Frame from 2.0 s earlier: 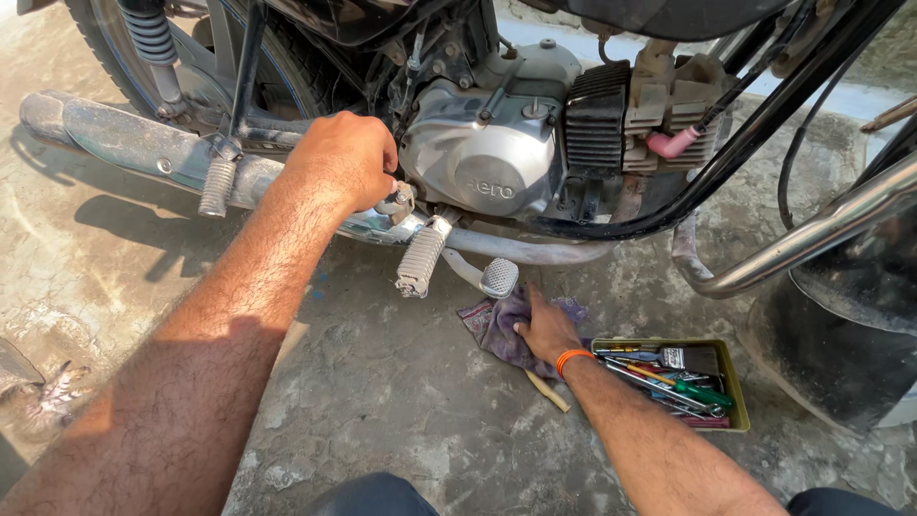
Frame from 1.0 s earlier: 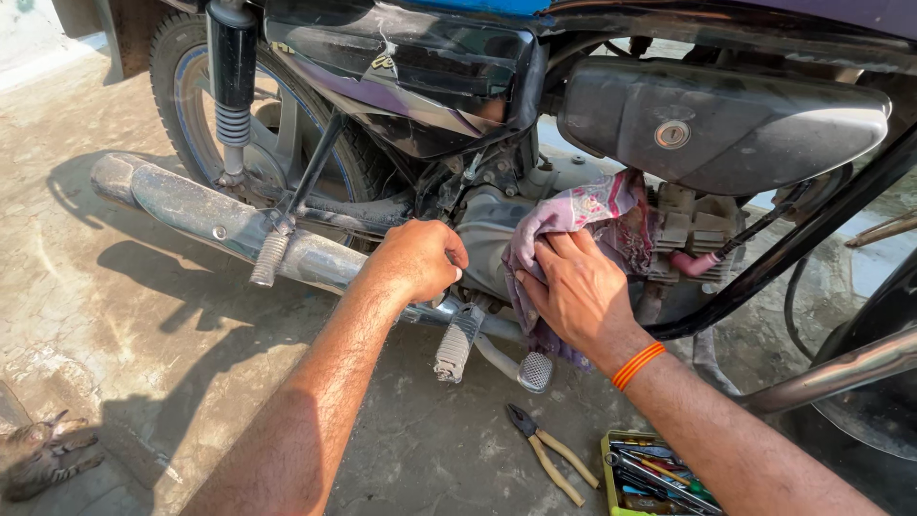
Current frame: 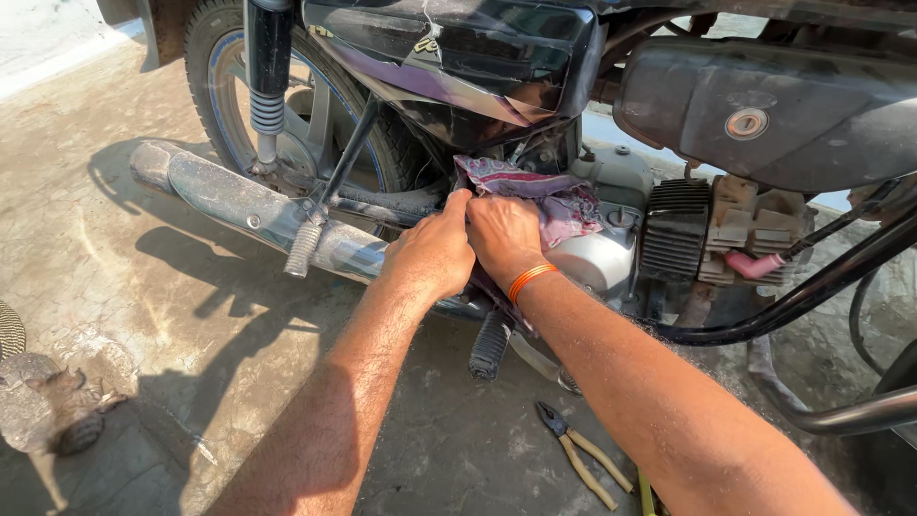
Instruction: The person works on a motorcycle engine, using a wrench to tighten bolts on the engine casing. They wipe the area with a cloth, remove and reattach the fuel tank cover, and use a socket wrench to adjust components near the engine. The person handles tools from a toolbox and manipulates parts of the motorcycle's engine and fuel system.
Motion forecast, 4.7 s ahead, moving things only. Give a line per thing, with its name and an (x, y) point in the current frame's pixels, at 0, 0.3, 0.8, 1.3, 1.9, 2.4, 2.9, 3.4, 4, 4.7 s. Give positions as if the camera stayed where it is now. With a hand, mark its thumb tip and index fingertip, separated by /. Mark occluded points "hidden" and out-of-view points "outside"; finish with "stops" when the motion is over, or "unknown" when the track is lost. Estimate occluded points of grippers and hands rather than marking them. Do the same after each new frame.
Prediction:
purple patterned cloth: (542, 201) (551, 205) (487, 186) (504, 197) (496, 220) (462, 206) (510, 280) (516, 284) (488, 211) (482, 236)
left hand: (453, 246)/(461, 199) (451, 242)/(462, 191) (524, 233)/(500, 208) (490, 219)/(475, 224) (504, 238)/(482, 228) (468, 209)/(464, 204) (568, 268)/(564, 268) (571, 274)/(560, 262) (526, 230)/(501, 211) (529, 254)/(513, 235)
right hand: (477, 222)/(485, 222) (492, 230)/(495, 234) (511, 216)/(493, 189) (521, 235)/(511, 218) (535, 199)/(549, 177) (558, 182)/(573, 152) (560, 179)/(578, 146) (568, 177)/(585, 143) (564, 184)/(583, 148) (557, 180)/(564, 169)

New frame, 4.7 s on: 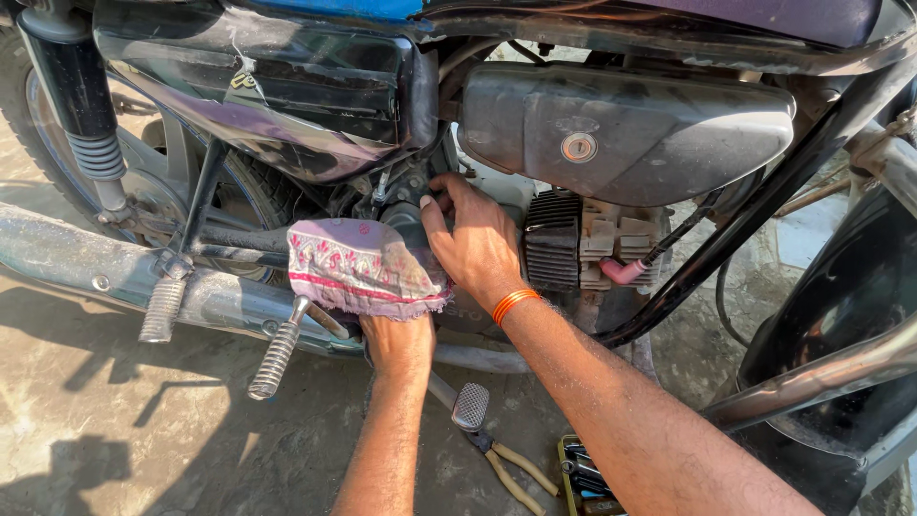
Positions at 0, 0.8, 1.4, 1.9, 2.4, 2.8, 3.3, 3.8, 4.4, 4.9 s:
purple patterned cloth: (365, 267) (350, 261) (363, 239) (202, 131) (257, 244) (288, 248) (288, 251) (299, 258) (304, 296) (314, 296)
ribbed metal kick-start lever: (279, 351) (279, 351) (279, 351) (279, 351) (279, 351) (279, 351) (279, 351) (279, 351) (279, 351) (348, 355)
left hand: (419, 279)/(400, 260) (393, 263)/(380, 255) (407, 250)/(405, 250) (176, 123)/(97, 100) (297, 251)/(296, 245) (330, 257)/(322, 249) (324, 271)/(314, 257) (336, 286)/(329, 290) (343, 325)/(343, 321) (382, 295)/(377, 290)

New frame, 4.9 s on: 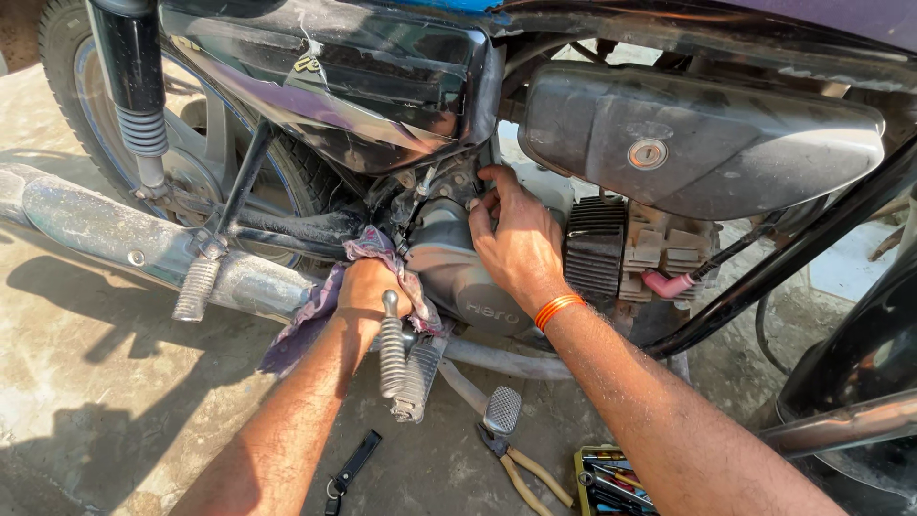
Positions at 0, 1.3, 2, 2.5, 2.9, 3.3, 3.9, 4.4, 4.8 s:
purple patterned cloth: (344, 287) (391, 276) (344, 327) (368, 286) (356, 311) (384, 270) (367, 297) (397, 351) (357, 347)
ribbed metal kick-start lever: (391, 347) (394, 333) (497, 293) (409, 326) (403, 349) (368, 289) (289, 314) (302, 308) (302, 308)
left hand: (411, 290)/(406, 285) (392, 315)/(389, 297) (386, 334)/(383, 322) (376, 275)/(412, 292) (419, 290)/(411, 295) (402, 327)/(397, 318) (372, 359)/(375, 328) (372, 355)/(371, 335) (336, 362)/(326, 349)
right hand: (476, 202)/(483, 169) (481, 205)/(483, 170) (459, 210)/(478, 177) (448, 213)/(470, 179) (449, 215)/(472, 178) stops

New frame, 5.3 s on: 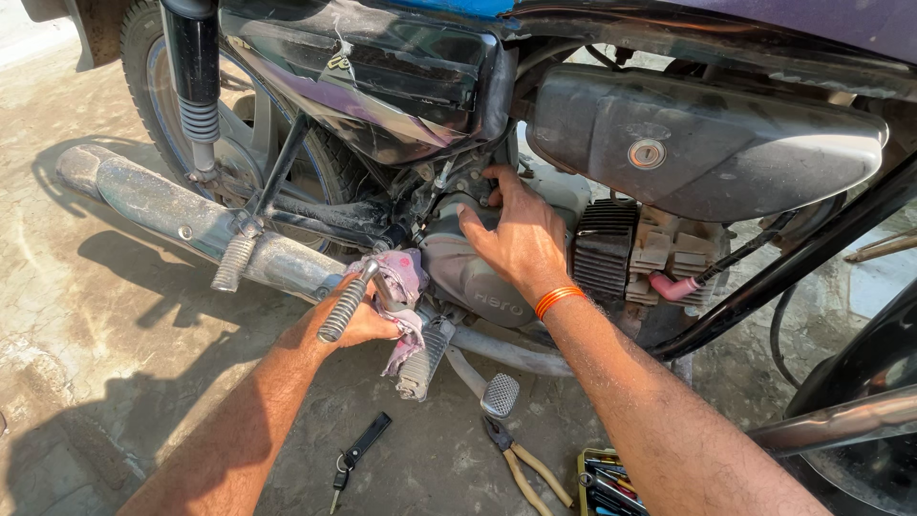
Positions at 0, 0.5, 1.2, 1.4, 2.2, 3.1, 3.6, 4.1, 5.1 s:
purple patterned cloth: (398, 294) (403, 309) (295, 231) (517, 220) (557, 442) stops
ribbed metal kick-start lever: (348, 302) (345, 288) (361, 296) (368, 300) stops
keys with black strap: (358, 450) (358, 450) (358, 450) (358, 451) (356, 454) (371, 426) (372, 444) (697, 249) (743, 185)
left hand: (402, 327)/(402, 297) (408, 322)/(397, 300) (295, 227)/(323, 221) (513, 243)/(488, 211) (390, 394)/(386, 392) (373, 467)/(365, 430) (385, 454)/(394, 429) (662, 259)/(704, 223) (686, 165)/(658, 172)
right hand: (464, 208)/(492, 172) (466, 212)/(490, 172) (507, 174)/(497, 167) (566, 199)/(530, 176) (522, 341)/(532, 337) (358, 440)/(353, 416) (377, 443)/(374, 394) (684, 276)/(663, 211) (773, 213)/(766, 153)

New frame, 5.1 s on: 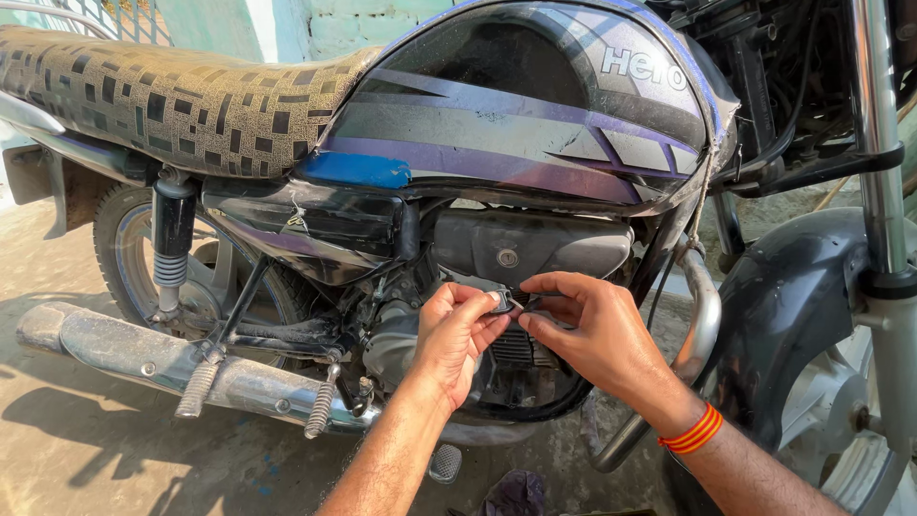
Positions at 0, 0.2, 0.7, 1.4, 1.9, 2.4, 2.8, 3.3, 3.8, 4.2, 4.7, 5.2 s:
keys with black strap: (512, 304) (505, 314) (501, 318) (503, 288) (478, 307) (455, 286) (444, 278) (455, 287) (466, 284) (454, 292) (466, 289) (466, 289)
dark grey lockable compartment cover: (530, 249) (530, 249) (530, 249) (530, 249) (530, 249) (530, 249) (530, 249) (530, 249) (491, 229) (492, 234) (492, 243) (495, 255)
left hand: (493, 294)/(483, 298) (491, 303)/(478, 304) (501, 306)/(499, 297) (511, 289)/(505, 281) (424, 269)/(475, 224) (433, 265)/(478, 237) (437, 267)/(482, 255) (431, 287)/(488, 255) (418, 290)/(487, 258) (419, 302)/(481, 259) (418, 298)/(479, 260) (421, 294)/(476, 263)
right hand: (522, 317)/(520, 287) (521, 308)/(524, 278) (514, 290)/(532, 241) (508, 292)/(518, 274) (510, 291)/(516, 285) (493, 285)/(502, 284) (486, 270)/(498, 279) (502, 281)/(494, 305) (509, 289)/(491, 298) (513, 294)/(501, 314) (506, 268)/(559, 299) (508, 278)/(556, 299)

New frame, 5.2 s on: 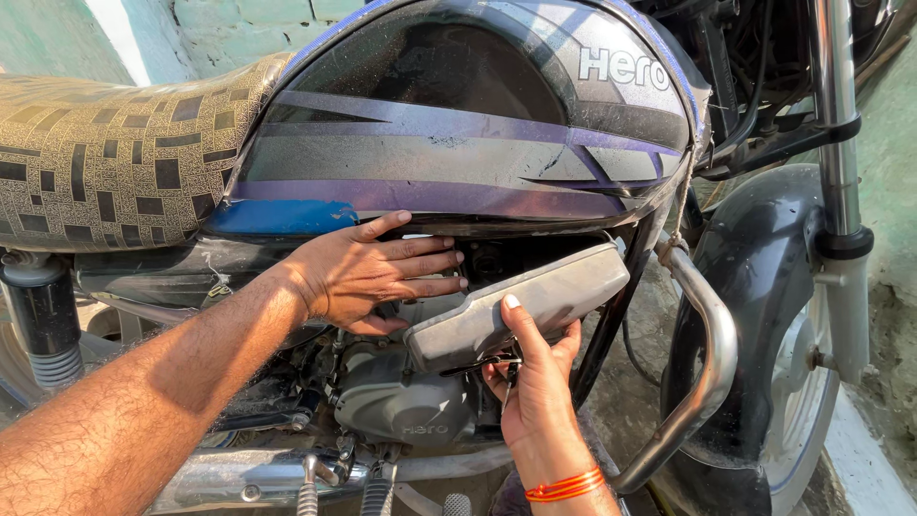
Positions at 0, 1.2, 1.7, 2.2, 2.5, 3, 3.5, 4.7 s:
dark grey lockable compartment cover: (516, 308) (513, 303) (525, 332) (552, 356) (555, 354) (531, 375) stops
left hand: (399, 330)/(459, 281) (386, 325)/(449, 276) (399, 334)/(454, 288) (403, 328)/(459, 289) (403, 326)/(458, 284) (402, 324)/(459, 281) (403, 319)/(456, 278) (409, 287)/(448, 235)
right hand: (510, 302)/(558, 302) (541, 273)/(568, 273) (565, 295)/(572, 281) (593, 319)/(581, 297) (595, 324)/(596, 307) (512, 301)/(534, 308) (539, 329)/(535, 293) (626, 342)/(603, 331)

